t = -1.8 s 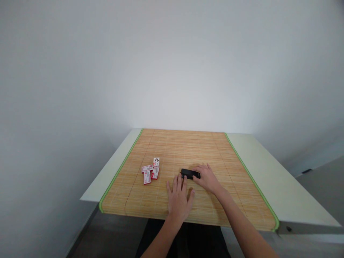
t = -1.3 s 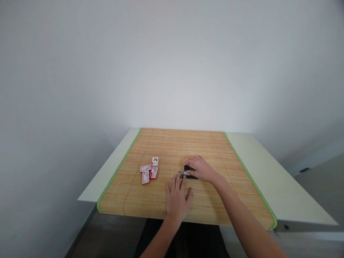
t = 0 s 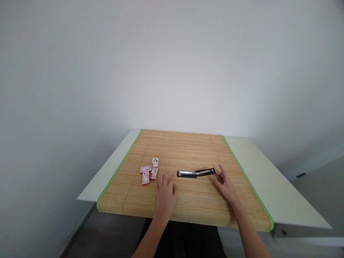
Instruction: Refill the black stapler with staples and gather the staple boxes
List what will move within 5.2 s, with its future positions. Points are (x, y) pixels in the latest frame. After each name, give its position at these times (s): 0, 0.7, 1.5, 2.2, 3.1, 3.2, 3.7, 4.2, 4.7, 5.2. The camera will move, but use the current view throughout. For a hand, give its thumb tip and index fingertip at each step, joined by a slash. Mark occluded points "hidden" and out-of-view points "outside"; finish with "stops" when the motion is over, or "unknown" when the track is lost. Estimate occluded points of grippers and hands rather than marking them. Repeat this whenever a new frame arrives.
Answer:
red and white staple box: (154, 173) (167, 181) (187, 192) (190, 192) (179, 191) (179, 192) (185, 192) (189, 192) stops
strip of staples: hidden hidden hidden hidden hidden hidden (188, 189) (196, 190) (189, 194) (190, 177)
left hand: (174, 185)/(175, 175) (165, 188)/(166, 182) (184, 198)/(183, 189) (178, 196)/(178, 188) (178, 197)/(179, 188) (179, 197)/(179, 188) (179, 197)/(178, 188) (178, 198)/(178, 188) (182, 196)/(181, 188) (179, 181)/(178, 173)
right hand: (214, 178)/(221, 166) (219, 184)/(226, 173) (195, 198)/(195, 193) (202, 198)/(199, 190) (181, 194)/(181, 192) (180, 194)/(180, 192) (193, 192)/(192, 188) (200, 193)/(201, 192) (189, 199)/(191, 198) (195, 181)/(194, 179)

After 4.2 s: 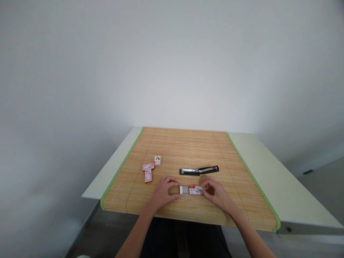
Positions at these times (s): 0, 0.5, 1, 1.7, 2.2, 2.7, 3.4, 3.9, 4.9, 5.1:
black stapler: (199, 171) (199, 171) (199, 171) (195, 172) (195, 172) (195, 172) (199, 173) (191, 173) (198, 173) (201, 178)
red and white staple box: (192, 190) (190, 189) (190, 191) (190, 191) (190, 191) (190, 191) (190, 191) (190, 191) (181, 185) (182, 187)
strip of staples: (199, 188) (192, 192) (193, 175) (187, 171) (187, 171) (187, 171) hidden hidden hidden hidden
left hand: (181, 196)/(181, 186) (185, 194)/(184, 186) (181, 179)/(180, 170) (184, 177)/(184, 170) (185, 177)/(184, 170) (185, 177)/(184, 170) (184, 177)/(184, 171) (185, 177)/(184, 171) (185, 188)/(184, 175) (185, 196)/(184, 179)
right hand: (203, 191)/(204, 190) (192, 197)/(194, 196) (198, 179)/(197, 177) (193, 173)/(191, 171) (193, 173)/(191, 172) (193, 176)/(192, 174) (216, 176)/(215, 167) (195, 171)/(193, 165) (200, 176)/(196, 168) (202, 182)/(199, 175)

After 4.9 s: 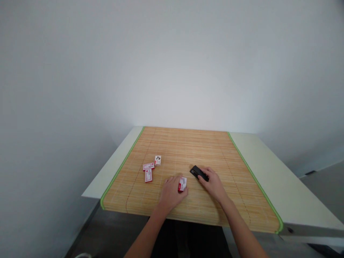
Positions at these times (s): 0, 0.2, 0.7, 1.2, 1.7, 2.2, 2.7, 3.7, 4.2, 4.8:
black stapler: (199, 173) (202, 178) (197, 185) stops
red and white staple box: (182, 185) (183, 187) (189, 190) (189, 190) (189, 190) (189, 190) hidden hidden hidden hidden
red and white staple box: (148, 176) (148, 176) (148, 176) (148, 176) (154, 181) (176, 184) (189, 189) (190, 190) (190, 190) hidden
red and white staple box: (148, 166) (148, 166) (148, 166) (148, 166) (148, 166) (148, 166) (148, 166) (152, 171) (164, 175) (190, 189)
left hand: (186, 189)/(185, 176) (186, 197)/(185, 179) (192, 201)/(190, 183) (181, 188)/(177, 174) (157, 187)/(155, 174) (176, 191)/(178, 178) (191, 201)/(193, 182) (152, 176)/(151, 167) (167, 179)/(163, 171) (192, 200)/(191, 182)
right hand: (201, 176)/(197, 169) (203, 183)/(201, 175) (199, 190)/(198, 183) (205, 188)/(204, 181) (204, 189)/(203, 182) (202, 191)/(202, 182) (201, 191)/(200, 183) (204, 190)/(202, 182) (203, 189)/(201, 182) (201, 192)/(200, 183)

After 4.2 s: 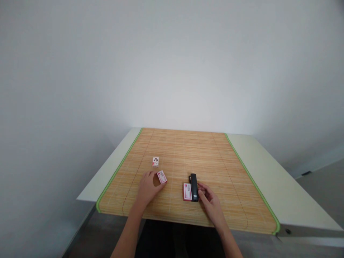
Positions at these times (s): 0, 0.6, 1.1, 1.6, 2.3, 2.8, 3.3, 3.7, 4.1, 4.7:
black stapler: (194, 187) (194, 187) (194, 187) (194, 187) (193, 187) (194, 187) (194, 188) (213, 185) (232, 180) (231, 181)
red and white staple box: (162, 177) (188, 190) (187, 190) (187, 190) (187, 190) (187, 191) (189, 192) (208, 190) (227, 184) (226, 183)
small white staple box: (155, 161) (155, 161) (155, 161) (168, 168) (186, 176) (186, 177) (186, 179) (203, 176) (221, 171) (221, 171)
left hand: (164, 181)/(160, 172) (189, 202)/(188, 183) (175, 182)/(171, 168) unknown
right hand: (201, 191)/(198, 184) (198, 193)/(197, 185) (198, 193)/(199, 182) (190, 202)/(198, 182) (188, 201)/(195, 183) (189, 201)/(195, 183) (191, 204)/(195, 183) (210, 200)/(213, 181) (230, 193)/(230, 179) (230, 193)/(229, 181)

